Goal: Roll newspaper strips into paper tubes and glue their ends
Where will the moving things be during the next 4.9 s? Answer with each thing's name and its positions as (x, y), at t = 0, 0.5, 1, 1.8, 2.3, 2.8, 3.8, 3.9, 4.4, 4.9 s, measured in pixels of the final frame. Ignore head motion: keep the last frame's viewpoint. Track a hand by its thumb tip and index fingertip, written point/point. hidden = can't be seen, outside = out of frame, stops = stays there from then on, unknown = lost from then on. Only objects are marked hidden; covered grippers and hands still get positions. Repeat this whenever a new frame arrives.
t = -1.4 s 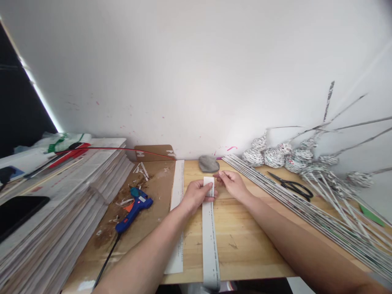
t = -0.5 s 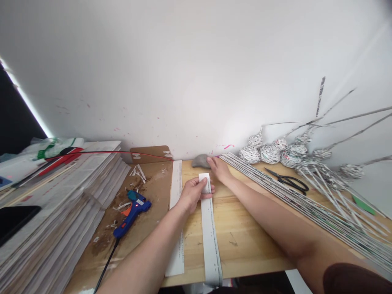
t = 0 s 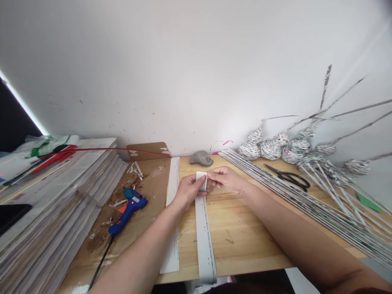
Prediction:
left hand: (207, 176)/(210, 180) (208, 177)/(211, 180) (211, 180)/(213, 181) (210, 179)/(213, 182) (209, 180)/(213, 181) (209, 180)/(212, 181) stops

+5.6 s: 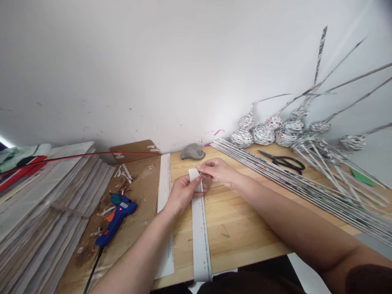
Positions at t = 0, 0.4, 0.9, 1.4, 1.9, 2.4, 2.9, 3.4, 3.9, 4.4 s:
left hand: (202, 177)/(206, 179) (203, 177)/(206, 180) (200, 176)/(205, 177) (205, 179)/(207, 180) (208, 181)/(207, 181) (202, 176)/(204, 177) (208, 183)/(209, 180) (209, 182)/(211, 182) (206, 180)/(210, 182) (207, 180)/(209, 181)
right hand: (196, 167)/(200, 175) (196, 171)/(197, 175) (198, 170)/(198, 174) (196, 171)/(199, 173) (194, 172)/(204, 174) (195, 171)/(195, 178) (194, 173)/(197, 176) (194, 172)/(202, 176) (195, 177)/(196, 181) (195, 171)/(203, 175)

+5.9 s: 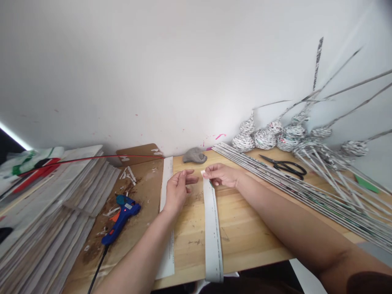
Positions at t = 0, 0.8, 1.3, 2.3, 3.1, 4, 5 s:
white newspaper strip: (212, 224) (213, 219) (212, 219) (202, 222) (201, 221) (200, 221) (198, 221)
left hand: (186, 172)/(192, 172) (200, 150)/(197, 154) (194, 161)/(202, 166) (204, 179)/(205, 180) (203, 178)/(205, 178) (204, 179)/(204, 181) (201, 177)/(201, 179)
right hand: (203, 175)/(209, 178) (208, 172)/(210, 174) (205, 168)/(209, 170) (198, 174)/(201, 176) (200, 173)/(201, 179) (197, 171)/(203, 176) (198, 159)/(198, 163)

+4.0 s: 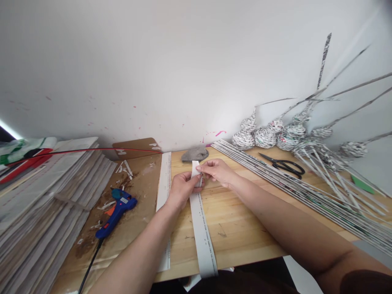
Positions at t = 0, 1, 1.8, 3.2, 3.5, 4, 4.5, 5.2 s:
white newspaper strip: (198, 216) (196, 216) (198, 217) (200, 219) (201, 219) (202, 220) (202, 219) (205, 221)
left hand: (204, 175)/(203, 177) (200, 172)/(200, 175) (206, 178)/(206, 182) (210, 180)/(211, 184) (212, 182)/(214, 185) (215, 183)/(218, 186) stops
right hand: (197, 167)/(203, 171) (198, 154)/(198, 158) (203, 170)/(205, 176) (202, 173)/(208, 177) (202, 174)/(210, 175) (203, 173)/(209, 175) stops

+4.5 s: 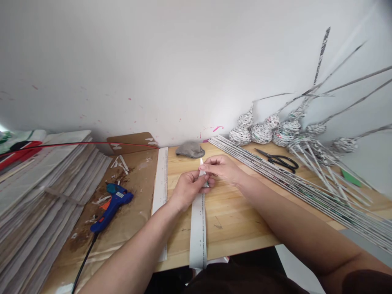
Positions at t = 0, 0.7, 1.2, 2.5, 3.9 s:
left hand: (210, 175)/(214, 177) (211, 175)/(216, 179) (217, 180)/(219, 180) (217, 180)/(220, 181) (213, 177)/(219, 179)

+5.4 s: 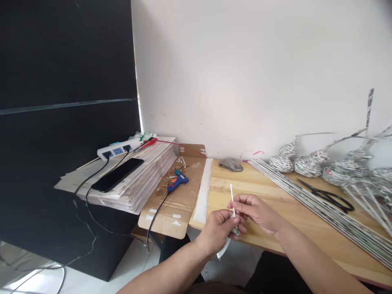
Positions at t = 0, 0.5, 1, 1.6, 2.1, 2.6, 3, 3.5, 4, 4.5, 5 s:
white newspaper strip: (235, 219) (238, 244) (240, 273) (242, 273) (244, 275) (249, 274) (249, 274) (252, 277) (248, 272) (248, 270) (247, 259)
left hand: (242, 216)/(246, 222) (248, 247)/(252, 246) (250, 277)/(255, 276) (253, 282)/(257, 278) (257, 287)/(259, 282) (261, 290)/(261, 280) (261, 293)/(262, 287) outside/(264, 291) outside/(263, 290) outside/(263, 288) outside/(264, 289)
right hand: (233, 202)/(231, 208) (236, 229)/(232, 234) (236, 257)/(241, 260) (241, 268)/(238, 265) (242, 267)/(236, 262) (244, 255)/(242, 255) (246, 254)/(247, 256) (243, 248)/(247, 252) (243, 265)/(242, 261) (244, 260)/(252, 261) (245, 270)/(242, 267)

